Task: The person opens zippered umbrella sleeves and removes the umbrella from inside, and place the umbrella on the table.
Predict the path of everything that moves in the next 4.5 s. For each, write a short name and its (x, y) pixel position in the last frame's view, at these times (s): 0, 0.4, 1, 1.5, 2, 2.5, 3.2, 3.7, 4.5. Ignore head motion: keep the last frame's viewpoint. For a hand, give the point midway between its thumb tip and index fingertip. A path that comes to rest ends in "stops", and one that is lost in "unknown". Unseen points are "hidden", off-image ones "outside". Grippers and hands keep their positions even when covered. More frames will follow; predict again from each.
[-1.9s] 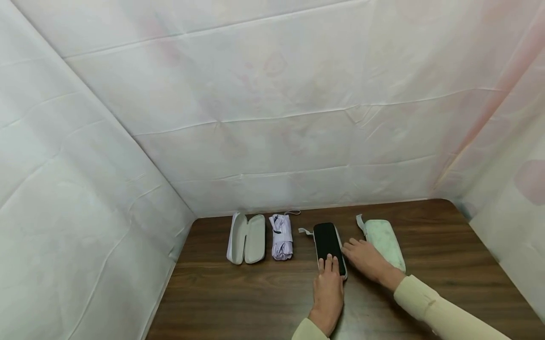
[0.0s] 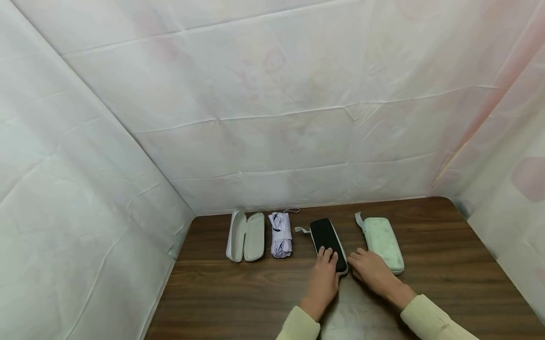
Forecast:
right hand: (351, 268) (353, 268) (355, 272) (353, 276) (353, 278) (358, 274) (356, 275) (355, 278) (361, 274)

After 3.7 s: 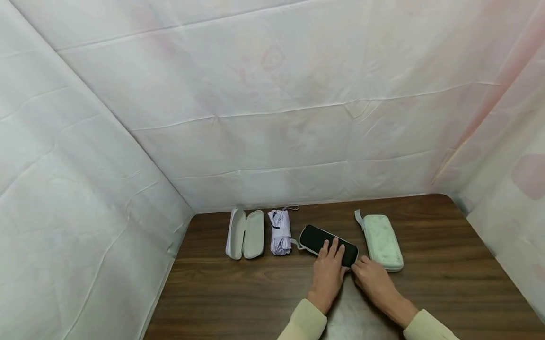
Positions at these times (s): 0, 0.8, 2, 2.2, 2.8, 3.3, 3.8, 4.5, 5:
left hand: (346, 258) (336, 252) (338, 251) unknown
right hand: (355, 275) (360, 271) (354, 269) (353, 269) (347, 267) (347, 266) (347, 267) (337, 267) (335, 267)

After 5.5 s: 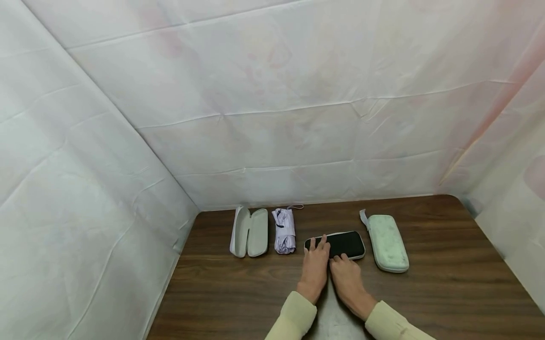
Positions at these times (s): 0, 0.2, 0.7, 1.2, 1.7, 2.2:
right hand: (334, 268) (333, 268) (329, 269) (328, 270) (336, 254) (341, 249)

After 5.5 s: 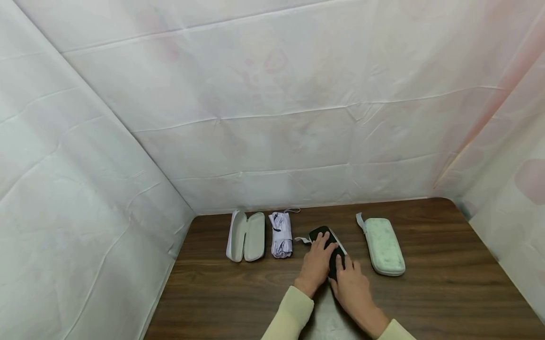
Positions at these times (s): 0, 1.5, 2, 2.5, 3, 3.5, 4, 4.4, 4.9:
left hand: (333, 255) (345, 268) (347, 270) (343, 267) (336, 264) (328, 263) (323, 265) stops
right hand: (333, 271) (353, 269) (353, 270) (352, 270) (352, 269) (345, 260) (329, 261) stops

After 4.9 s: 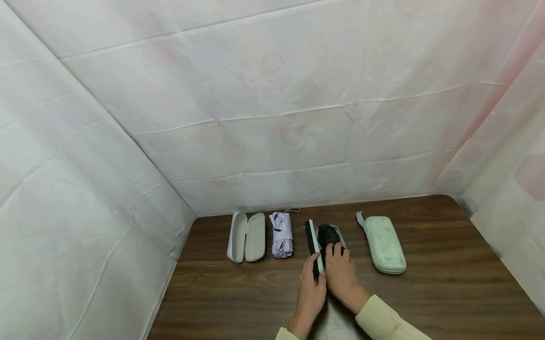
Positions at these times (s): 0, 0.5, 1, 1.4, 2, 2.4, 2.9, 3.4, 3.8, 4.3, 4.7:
black zippered umbrella case: (324, 251) (324, 251) (324, 251) (325, 251) (321, 251) (322, 248) (317, 243) (314, 238) stops
folded black umbrella: (330, 248) (330, 248) (330, 248) (330, 247) (334, 236) (346, 225) (349, 231) stops
left hand: (322, 264) (321, 263) (322, 264) (325, 268) (319, 266) (312, 264) (305, 257) (305, 252) stops
right hand: (328, 257) (329, 257) (330, 254) (332, 254) (338, 243) (351, 232) (355, 235) (349, 236) (347, 235) stops

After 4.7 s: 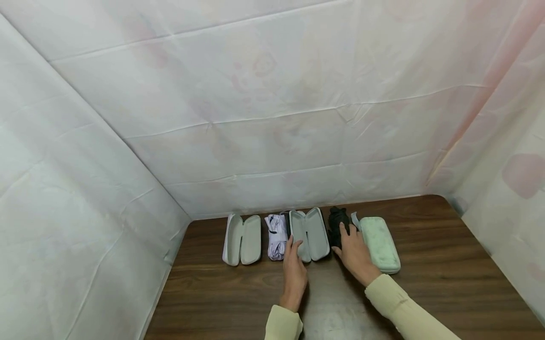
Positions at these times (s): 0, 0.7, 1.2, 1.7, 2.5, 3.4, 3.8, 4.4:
mint green zippered umbrella case: (380, 245) (380, 244) (380, 245) (379, 245) (379, 248) (379, 258) stops
left hand: (299, 252) (348, 267) (387, 276) (399, 280) (395, 280) (390, 292) (385, 290) (386, 289)
right hand: (338, 237) (364, 227) (378, 222) (378, 219) (374, 217) (374, 231) stops

